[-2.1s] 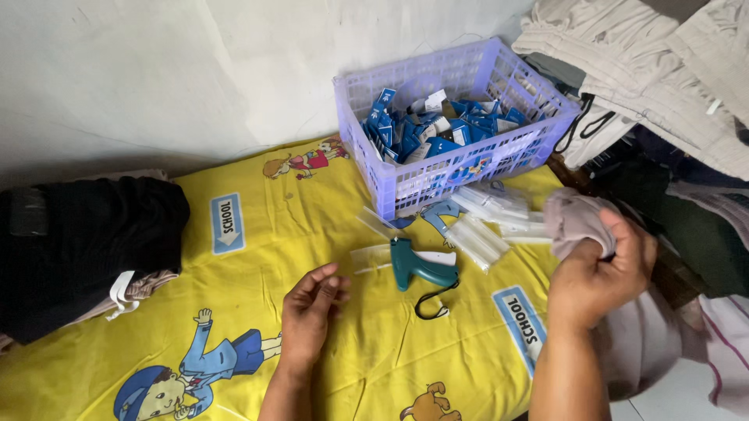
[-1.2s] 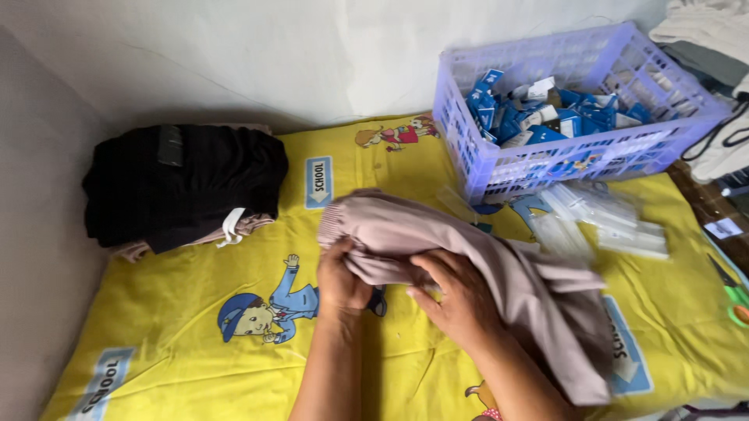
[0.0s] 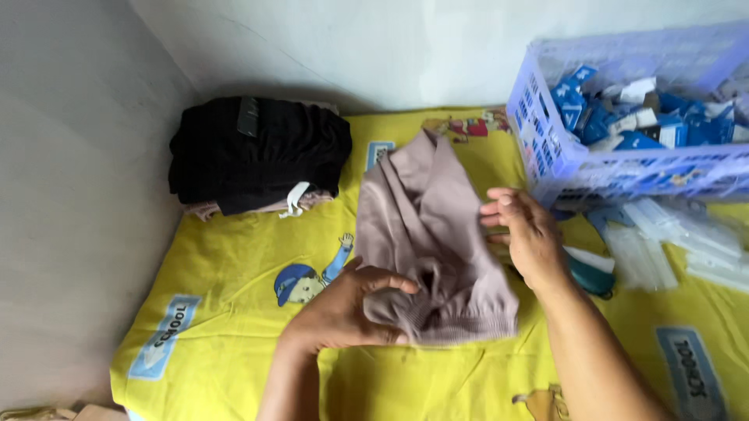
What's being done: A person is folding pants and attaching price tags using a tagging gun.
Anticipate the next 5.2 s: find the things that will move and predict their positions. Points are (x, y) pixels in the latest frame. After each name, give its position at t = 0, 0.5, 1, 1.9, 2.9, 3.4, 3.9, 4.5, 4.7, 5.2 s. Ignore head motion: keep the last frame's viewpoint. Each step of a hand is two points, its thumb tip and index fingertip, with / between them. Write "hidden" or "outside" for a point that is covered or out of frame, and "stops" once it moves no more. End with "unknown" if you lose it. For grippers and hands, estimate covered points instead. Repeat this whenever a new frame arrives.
mauve pants with elastic waistband: (431, 240) (429, 244) (426, 286) (422, 277) (413, 258) (414, 279) (422, 264) (434, 240) stops
left hand: (407, 351)/(417, 304) (429, 343)/(426, 266) (336, 364)/(332, 384) (363, 305)/(353, 269) (320, 286)/(308, 259) (353, 241)/(320, 231) (352, 225)/(343, 214) (389, 257)/(381, 254) (378, 251)/(379, 248) (378, 263)/(382, 248)
right hand: (508, 204)/(491, 200) (475, 368)/(478, 301) (520, 373)/(516, 376) (495, 302)/(482, 262) (505, 302)/(511, 257) (450, 230)/(453, 204) (464, 226)/(472, 210) (412, 252)/(411, 242) (410, 255)/(409, 245) (394, 258)/(389, 249)

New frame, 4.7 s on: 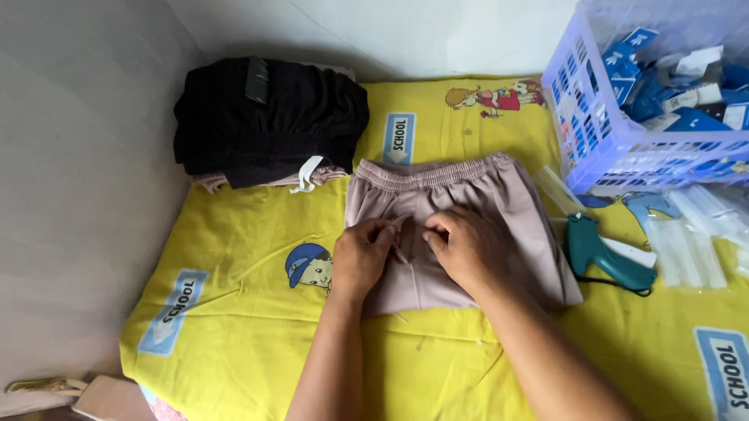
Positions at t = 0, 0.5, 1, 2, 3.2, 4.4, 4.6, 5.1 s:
white paper price tag: hidden hidden hidden hidden hidden (618, 127) (584, 135) (435, 259)
left hand: (394, 234)/(395, 230) (394, 246)/(398, 231) (419, 256)/(406, 239) (411, 247)/(408, 245) (414, 237)/(416, 238) (407, 225)/(412, 232) (407, 231)/(411, 233) (414, 243)/(417, 244)
right hand: (428, 240)/(428, 229) (411, 242)/(407, 233) (412, 239)/(408, 237) (598, 158)/(588, 156) (613, 150)/(601, 148) (630, 137)/(634, 149) (605, 139)/(595, 135) (423, 248)/(422, 242)

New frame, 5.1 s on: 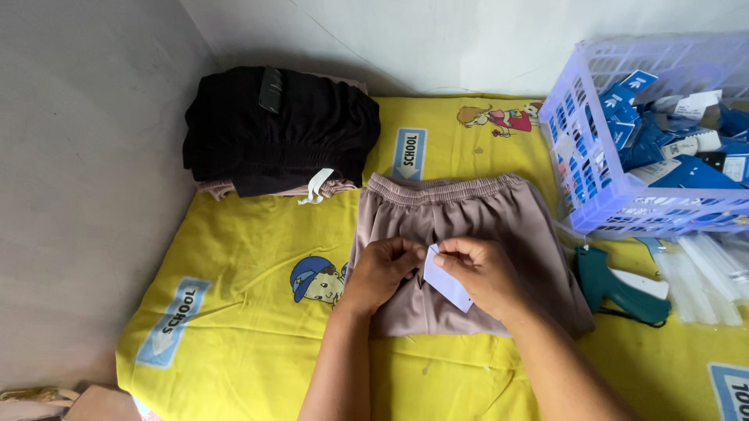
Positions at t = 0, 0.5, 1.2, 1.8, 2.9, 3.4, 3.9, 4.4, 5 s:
white paper price tag: (446, 278) (430, 235) (447, 246) (433, 262) (447, 262) (450, 271) (447, 278) (445, 278) (446, 271)
left hand: (425, 261)/(427, 262) (416, 253)/(420, 257) (415, 253)/(419, 258) (420, 259)/(426, 267) (429, 284)/(422, 273) (423, 275)/(426, 272) (418, 271)/(421, 272) (421, 277)/(418, 270) (424, 267)/(419, 268)
right hand: (434, 267)/(432, 260) (457, 256)/(459, 256) (453, 258)/(446, 252) (416, 269)/(411, 248) (436, 267)/(431, 262) (432, 266)/(427, 259) (427, 272)/(429, 273) (492, 263)/(481, 248) (621, 312)/(623, 274)

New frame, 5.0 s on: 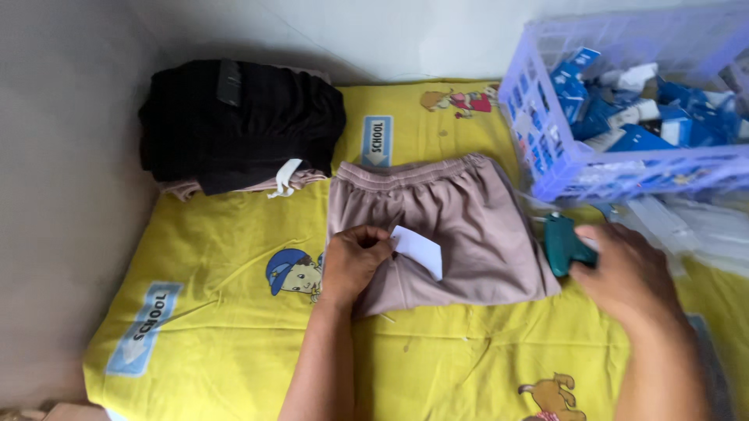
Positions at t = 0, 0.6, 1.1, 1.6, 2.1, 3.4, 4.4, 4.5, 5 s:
teal tagging gun: (570, 247) (475, 239) (436, 237) (423, 267) (422, 266) (427, 264) (422, 263) (422, 260) (425, 254)
white paper price tag: (418, 250) (416, 248) (409, 244) (410, 235) (409, 236) (413, 232) (412, 230) stops
left hand: (397, 248)/(392, 249) (392, 250)/(391, 242) (393, 247)/(389, 240) (390, 248)/(391, 242) (393, 249)/(391, 242) (393, 251)/(394, 241) (393, 243)/(398, 237) (395, 244)/(399, 238) (398, 242)/(392, 230)
right hand: (581, 274)/(581, 239) (474, 271)/(463, 246) (424, 266)/(431, 275) (438, 280)/(424, 252) (442, 275)/(425, 252) (441, 274)/(425, 248) (440, 279)/(423, 246) (438, 278)/(421, 244) (427, 263)/(422, 237)

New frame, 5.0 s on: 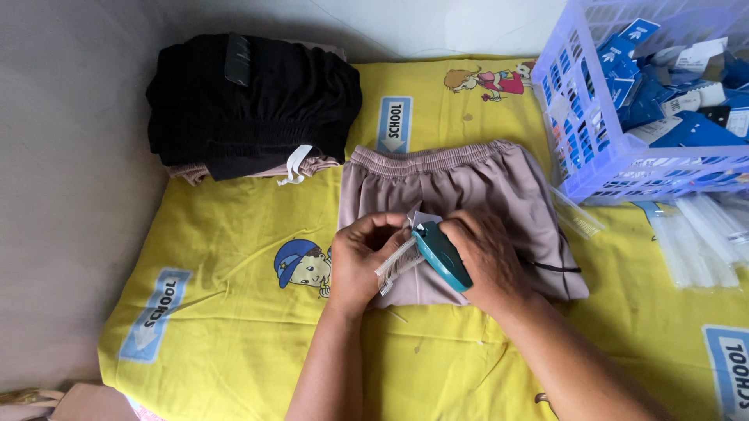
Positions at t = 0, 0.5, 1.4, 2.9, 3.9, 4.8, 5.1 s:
mauve pants with elastic waistband: (459, 214) (459, 214) (459, 214) (453, 232) (441, 234) (232, 244) (224, 252)
teal tagging gun: (442, 255) (447, 257) (448, 257) (644, 256) (656, 260) stops
white paper price tag: (426, 220) (427, 227) (427, 229) (441, 233) (437, 234) (210, 253) (212, 266)
left hand: (413, 240)/(407, 226) (412, 237)/(415, 228) (414, 239)/(415, 230) (368, 217)/(331, 194) (357, 212)/(353, 184) (126, 208)/(109, 193) (182, 222)/(147, 205)
right hand: (444, 261)/(440, 234) (441, 266)/(437, 242) (430, 259)/(443, 253) (644, 288)/(670, 246) (528, 220)/(534, 178) (272, 248)/(292, 225) (283, 245)/(298, 199)

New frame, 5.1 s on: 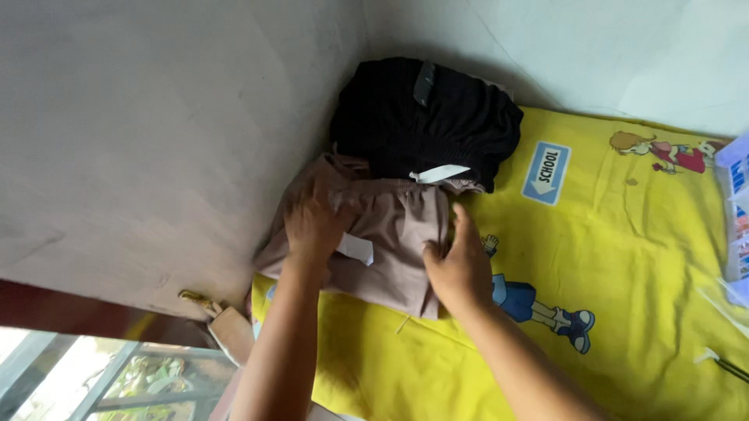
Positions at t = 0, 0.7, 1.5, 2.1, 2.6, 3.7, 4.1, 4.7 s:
mauve pants with elastic waistband: (369, 240) outside stops
left hand: (347, 204)/(325, 182) (362, 226)/(344, 191) (660, 348)/(658, 340) (667, 346)/(664, 338) (664, 346)/(652, 336) unknown
right hand: (428, 250)/(453, 214) (452, 298)/(467, 255) outside unknown

